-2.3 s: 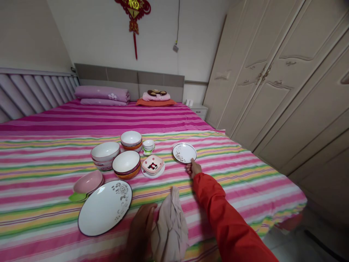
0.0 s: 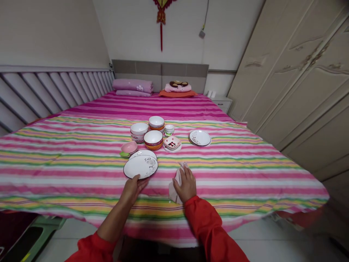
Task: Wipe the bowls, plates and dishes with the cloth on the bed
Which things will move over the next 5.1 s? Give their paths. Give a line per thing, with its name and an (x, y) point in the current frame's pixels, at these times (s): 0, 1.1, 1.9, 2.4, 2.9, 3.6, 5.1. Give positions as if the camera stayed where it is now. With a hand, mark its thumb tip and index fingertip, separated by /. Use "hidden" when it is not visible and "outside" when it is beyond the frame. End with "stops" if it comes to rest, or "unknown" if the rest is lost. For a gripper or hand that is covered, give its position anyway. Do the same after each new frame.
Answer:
white floral plate with dark rim: (141, 167) (172, 172) stops
pale pinkish-beige cloth: (176, 185) (167, 172) (179, 179) (168, 162) (174, 181) (177, 180) (181, 163)
left hand: (141, 176)/(142, 171) (159, 168)/(166, 167) (160, 168)/(166, 166) (160, 167)/(165, 165) (160, 168)/(166, 168) (161, 167)/(167, 167) (162, 169)/(165, 165)
right hand: (175, 178)/(179, 169) (165, 180)/(161, 174) (178, 184)/(174, 174) (164, 171)/(162, 161) (172, 188)/(168, 178) (174, 176)/(173, 166) (179, 158)/(180, 154)

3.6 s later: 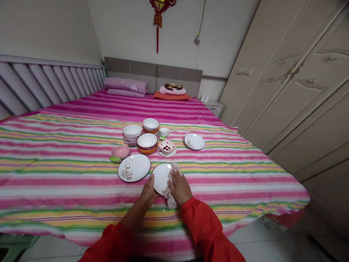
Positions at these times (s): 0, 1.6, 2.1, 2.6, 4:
pale pinkish-beige cloth: (172, 186) (177, 168) (155, 176) (177, 192) (166, 184)
right hand: (169, 182)/(168, 172) (175, 163)/(175, 159) (149, 187)/(150, 174) (177, 188)/(178, 176) (165, 175)/(166, 165)

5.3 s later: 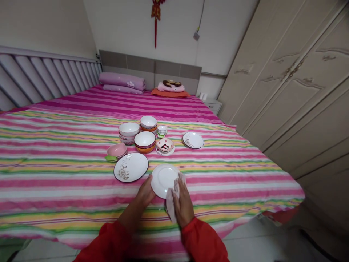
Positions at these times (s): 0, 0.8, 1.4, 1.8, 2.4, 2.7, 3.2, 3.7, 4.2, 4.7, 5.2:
white floral plate with dark rim: (166, 180) (164, 181) (164, 179) (174, 168) (168, 176) (170, 175) (169, 177) (171, 175) (168, 176) stops
pale pinkish-beige cloth: (173, 198) (168, 181) (170, 188) (187, 172) (180, 170) (163, 170) (174, 182) (160, 170) (176, 175) (160, 175) (190, 171)
right hand: (175, 192)/(177, 179) (167, 169)/(166, 161) (176, 189)/(170, 177) (186, 165)/(185, 160) (181, 167)/(181, 159) (156, 180)/(162, 166) (172, 191)/(171, 176) (156, 178)/(157, 164) (174, 182)/(174, 170) (154, 187)/(156, 170) (189, 170)/(186, 166)

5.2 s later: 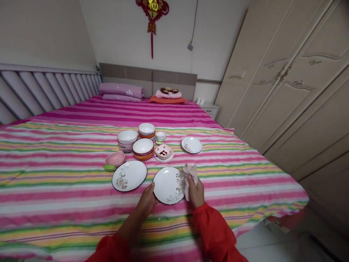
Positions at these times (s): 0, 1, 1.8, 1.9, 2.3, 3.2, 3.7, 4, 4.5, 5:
white floral plate with dark rim: (169, 185) (176, 183) (166, 194) (166, 195) (161, 201) (162, 198) stops
pale pinkish-beige cloth: (189, 178) (189, 180) (153, 217) (150, 211) (158, 188) (156, 193) (167, 218) (148, 207) (169, 198) (188, 195)
right hand: (188, 177)/(185, 172) (188, 181)/(188, 176) (162, 223)/(153, 200) (159, 216)/(151, 193) (165, 187)/(161, 175) (163, 192)/(156, 177) (173, 230)/(170, 201) (154, 213)/(147, 191) (174, 200)/(171, 182) (193, 201)/(192, 182)

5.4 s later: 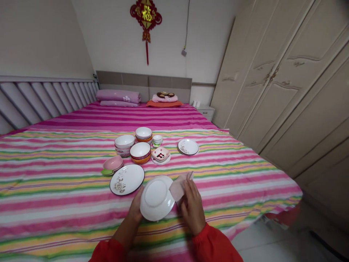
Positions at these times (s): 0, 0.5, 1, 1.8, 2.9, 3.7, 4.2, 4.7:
white floral plate with dark rim: (158, 198) (157, 198) (159, 189) (190, 147) stops
white floral plate with dark rim: (127, 179) (127, 179) (127, 179) (127, 179) (127, 179) (128, 179) (130, 183) (157, 183)
left hand: (148, 185)/(157, 184) (147, 185)/(158, 184) (148, 186)/(155, 182) (149, 187)/(155, 181) (147, 185)/(156, 179) (132, 188)/(138, 189) (132, 192)/(135, 189) (154, 194)/(151, 178)
right hand: (185, 199)/(184, 180) (178, 198)/(173, 185) (177, 183)/(169, 176) (195, 150)/(197, 152) (191, 161)/(191, 164) (176, 193)/(176, 182) stops

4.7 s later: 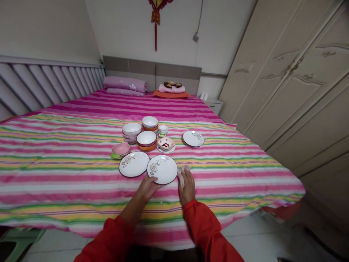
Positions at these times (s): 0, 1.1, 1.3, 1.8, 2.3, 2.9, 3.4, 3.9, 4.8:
pale pinkish-beige cloth: (182, 175) (173, 178) (179, 187) (177, 179) (176, 176) (158, 168) (167, 169) (164, 185) (170, 184)
left hand: (158, 179)/(156, 165) (155, 168)/(158, 164) stops
right hand: (181, 180)/(180, 171) (171, 184)/(168, 177) (181, 184)/(177, 184) (180, 182)/(177, 171) (177, 177)/(174, 170) (153, 177)/(152, 166) (167, 171)/(167, 161) (164, 190)/(159, 179) (169, 189)/(163, 178)

